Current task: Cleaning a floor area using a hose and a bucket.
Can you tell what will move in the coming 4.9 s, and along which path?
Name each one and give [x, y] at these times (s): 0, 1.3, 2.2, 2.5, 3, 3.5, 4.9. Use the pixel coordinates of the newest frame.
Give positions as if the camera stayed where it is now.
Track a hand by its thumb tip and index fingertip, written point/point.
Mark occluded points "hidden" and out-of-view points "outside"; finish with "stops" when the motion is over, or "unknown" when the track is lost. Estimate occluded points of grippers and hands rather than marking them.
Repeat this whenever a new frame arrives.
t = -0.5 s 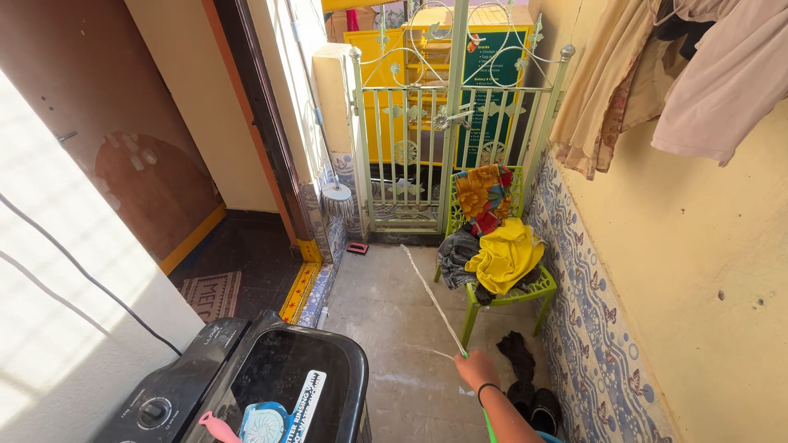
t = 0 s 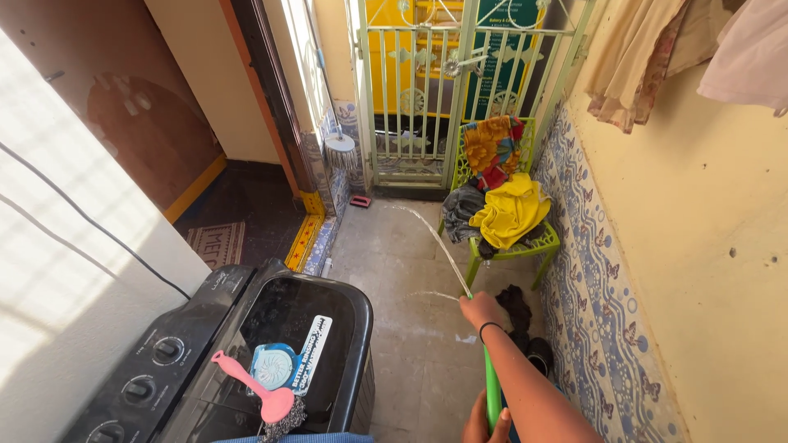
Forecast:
green garden hose: [492, 388] [524, 442] outside outside outside outside outside
right hand: [462, 297]/[472, 303] [493, 369]/[499, 384] outside outside outside outside outside

